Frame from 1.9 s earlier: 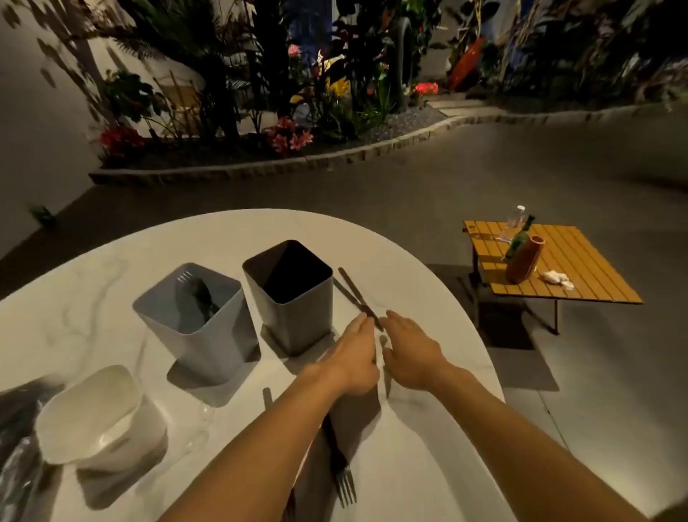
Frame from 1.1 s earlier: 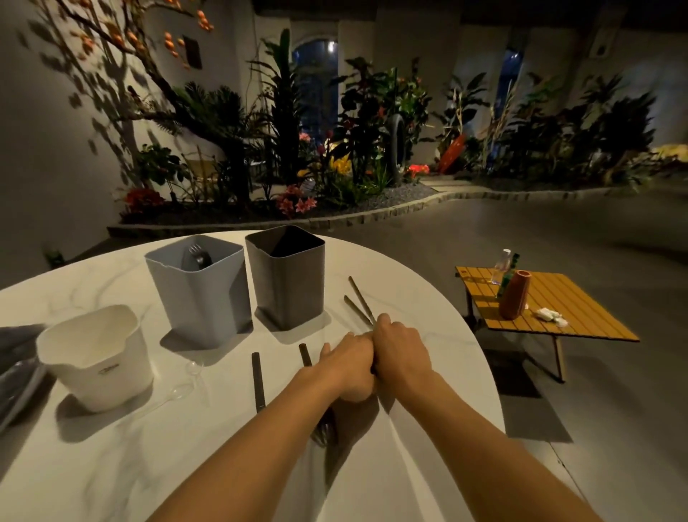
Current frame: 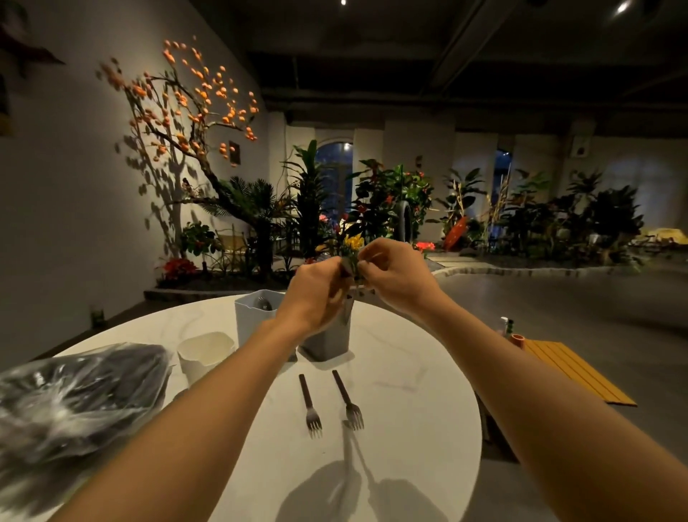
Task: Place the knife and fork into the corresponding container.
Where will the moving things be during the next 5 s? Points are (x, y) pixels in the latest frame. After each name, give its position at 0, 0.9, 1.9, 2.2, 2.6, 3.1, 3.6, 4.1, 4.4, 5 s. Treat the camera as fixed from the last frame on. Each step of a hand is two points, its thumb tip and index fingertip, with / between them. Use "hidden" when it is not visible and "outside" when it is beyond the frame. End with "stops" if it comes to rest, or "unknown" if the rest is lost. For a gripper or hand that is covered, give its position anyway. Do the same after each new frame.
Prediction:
black plastic knife: (356, 274) (342, 292) hidden hidden hidden hidden hidden hidden hidden hidden
black plastic fork: (308, 406) (308, 406) (325, 407) (313, 398) (283, 313) (249, 289) hidden hidden hidden hidden
black plastic fork: (347, 400) (347, 400) (342, 406) (327, 386) (311, 325) (286, 274) hidden hidden hidden hidden
clear plastic spoon: (255, 386) (255, 386) (255, 386) (255, 386) (255, 386) (255, 386) hidden hidden hidden (259, 437)
left hand: (348, 282)/(349, 278) (316, 303)/(321, 291) (316, 434)/(308, 422) (301, 425)/(300, 406) (263, 299)/(265, 314) (227, 262)/(232, 259) (250, 298)/(245, 288) (253, 380)/(257, 380) (248, 404)/(254, 397) (226, 408)/(237, 394)
right hand: (355, 261)/(358, 258) (344, 296)/(338, 282) (339, 428)/(343, 410) (344, 391)/(337, 382) (329, 307)/(314, 303) (293, 259)/(282, 251) (286, 299)/(272, 278) (265, 384)/(256, 371) (262, 407)/(257, 395) (250, 421)/(255, 407)

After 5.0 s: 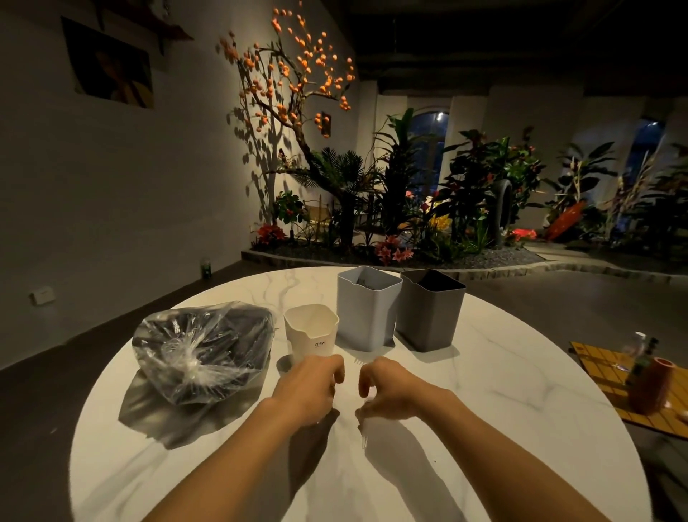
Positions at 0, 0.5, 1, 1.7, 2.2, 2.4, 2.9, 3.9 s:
clear plastic spoon: (360, 423) (335, 297) hidden hidden hidden hidden hidden hidden
clear plastic bag of cutlery: (204, 351) (204, 351) (204, 351) (209, 365) (206, 353) (204, 356) (205, 364) (209, 379)
left hand: (331, 387)/(343, 375) (303, 282)/(302, 279) (314, 311)/(313, 313) (191, 330)/(210, 327) (188, 380)/(213, 341) (197, 378)/(218, 360) (233, 392)/(231, 383) (168, 321)/(183, 336)
right hand: (354, 406)/(358, 391) (345, 290)/(336, 285) (320, 319)/(313, 314) (247, 358)/(236, 353) (178, 389)/(199, 365) (196, 396)/(207, 384) (231, 404)/(226, 384) (298, 366)/(307, 374)

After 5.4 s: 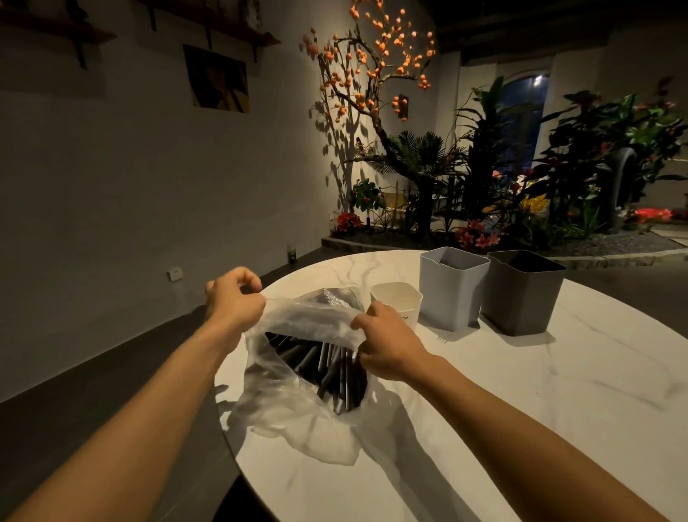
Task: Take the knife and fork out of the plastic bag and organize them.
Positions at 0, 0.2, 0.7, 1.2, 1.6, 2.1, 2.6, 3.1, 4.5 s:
clear plastic bag of cutlery: (312, 361) (318, 362) (322, 356) (320, 346) (319, 346) (322, 341) (319, 340) (320, 343) (322, 360)
bundle of black plastic knives: hidden hidden hidden hidden hidden hidden hidden (357, 352) (400, 355)
left hand: (247, 306)/(259, 291) (287, 307)/(294, 280) (312, 333)/(319, 325) (333, 394)/(341, 326) (330, 392)/(333, 315) (340, 384)/(336, 326) (342, 384)/(337, 327) (349, 379)/(340, 316) (354, 372)/(349, 379)
right hand: (359, 347)/(349, 323) (359, 335)/(362, 312) (349, 333)/(333, 334) (338, 383)/(351, 328) (328, 349)/(348, 346) (326, 371)/(376, 335) (331, 367)/(364, 344) (353, 358)/(358, 350) (412, 372)/(403, 370)

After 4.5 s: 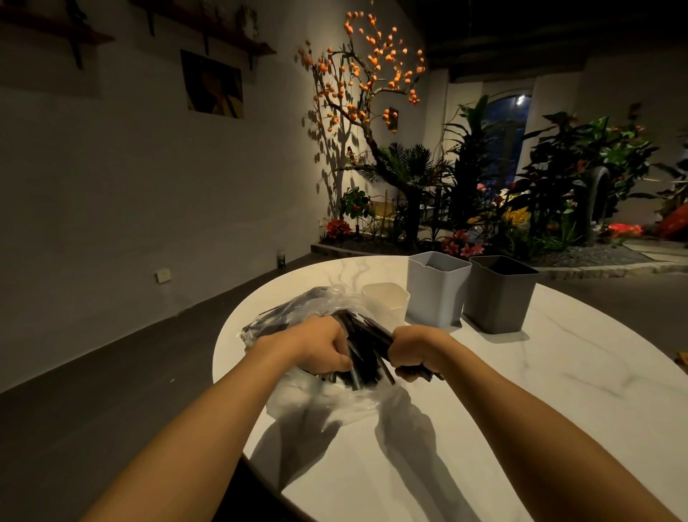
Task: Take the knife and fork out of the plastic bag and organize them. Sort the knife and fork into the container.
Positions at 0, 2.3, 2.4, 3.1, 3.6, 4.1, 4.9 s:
bundle of black plastic knives: (389, 347) (438, 333) (431, 334) (444, 330) (441, 334) (456, 326) (453, 333)
left hand: (347, 360)/(342, 366) (457, 343)/(446, 337) (454, 344)/(445, 342) (451, 338)/(456, 335) (424, 344)/(438, 345) (455, 349)/(463, 352) (465, 343)/(469, 347)
right hand: (399, 361)/(391, 360) (414, 403)/(442, 399) (435, 422)/(451, 412) (463, 333)/(460, 319) (430, 345)/(442, 316) (433, 324)/(439, 324) (457, 318)/(437, 329)

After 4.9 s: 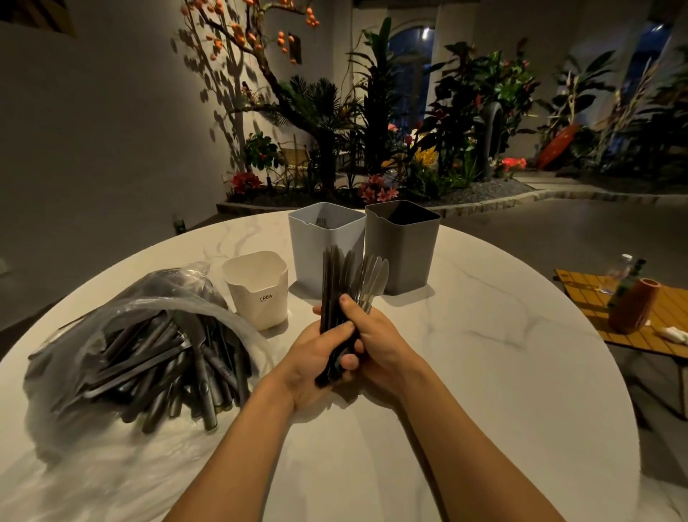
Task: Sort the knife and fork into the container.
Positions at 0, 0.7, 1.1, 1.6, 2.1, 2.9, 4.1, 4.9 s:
dark gray container: (401, 246) (401, 246) (401, 246) (401, 246) (401, 246) (413, 264) stops
bundle of black plastic knives: (340, 312) (342, 289) (338, 289) (331, 288) (335, 287) (334, 289) (323, 285) (326, 287)
small bunch of black knives: hidden (374, 305) (383, 302) (397, 234) (417, 202) hidden hidden hidden
small bunch of black knives: hidden hidden hidden hidden hidden hidden (363, 267) (438, 220)
left hand: (355, 323)/(362, 326) (364, 300)/(373, 312) (361, 300)/(370, 312) (355, 293)/(362, 305) (356, 293)/(362, 306) (353, 294)/(361, 305) (352, 295)/(357, 298) (353, 297)/(357, 308)
right hand: (343, 293)/(320, 310) (365, 283)/(342, 298) (362, 283)/(363, 297) (391, 225)/(389, 232) (405, 209)/(409, 210) (394, 237)/(412, 236) (356, 272)/(353, 279) (424, 231)/(425, 225)

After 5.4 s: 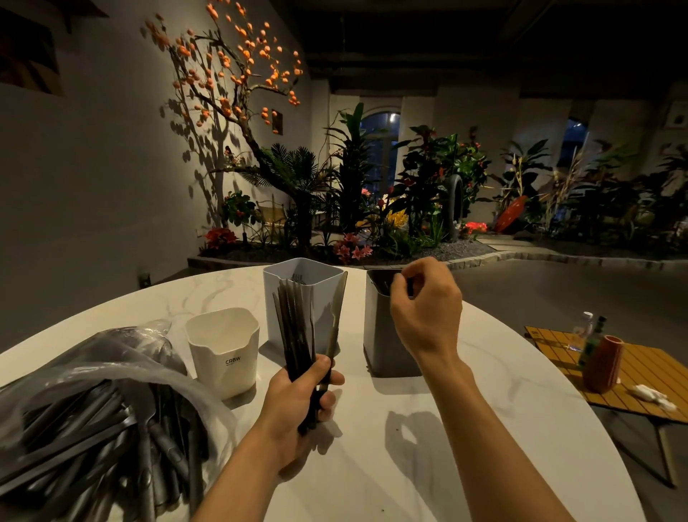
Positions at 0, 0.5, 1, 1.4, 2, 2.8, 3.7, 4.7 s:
bundle of black plastic knives: (301, 347) (308, 348) (298, 347) (301, 349) (304, 354) (309, 357) (321, 356) (322, 358)
small bunch of black knives: hidden (339, 319) (418, 250) (423, 280) (428, 283) hidden hidden hidden
left hand: (329, 359)/(331, 365) (328, 350)/(345, 356) (330, 355)/(337, 360) (331, 356)/(339, 363) (333, 358)/(340, 365) (327, 375)/(337, 386) (334, 354)/(347, 358) (329, 359)/(348, 367)
right hand: (397, 274)/(402, 274) (320, 328)/(321, 341) (408, 247)/(403, 250) (410, 284)/(416, 288) (408, 281)/(454, 244) (297, 334)/(322, 342) (321, 337)/(320, 347) (326, 340)/(328, 355)

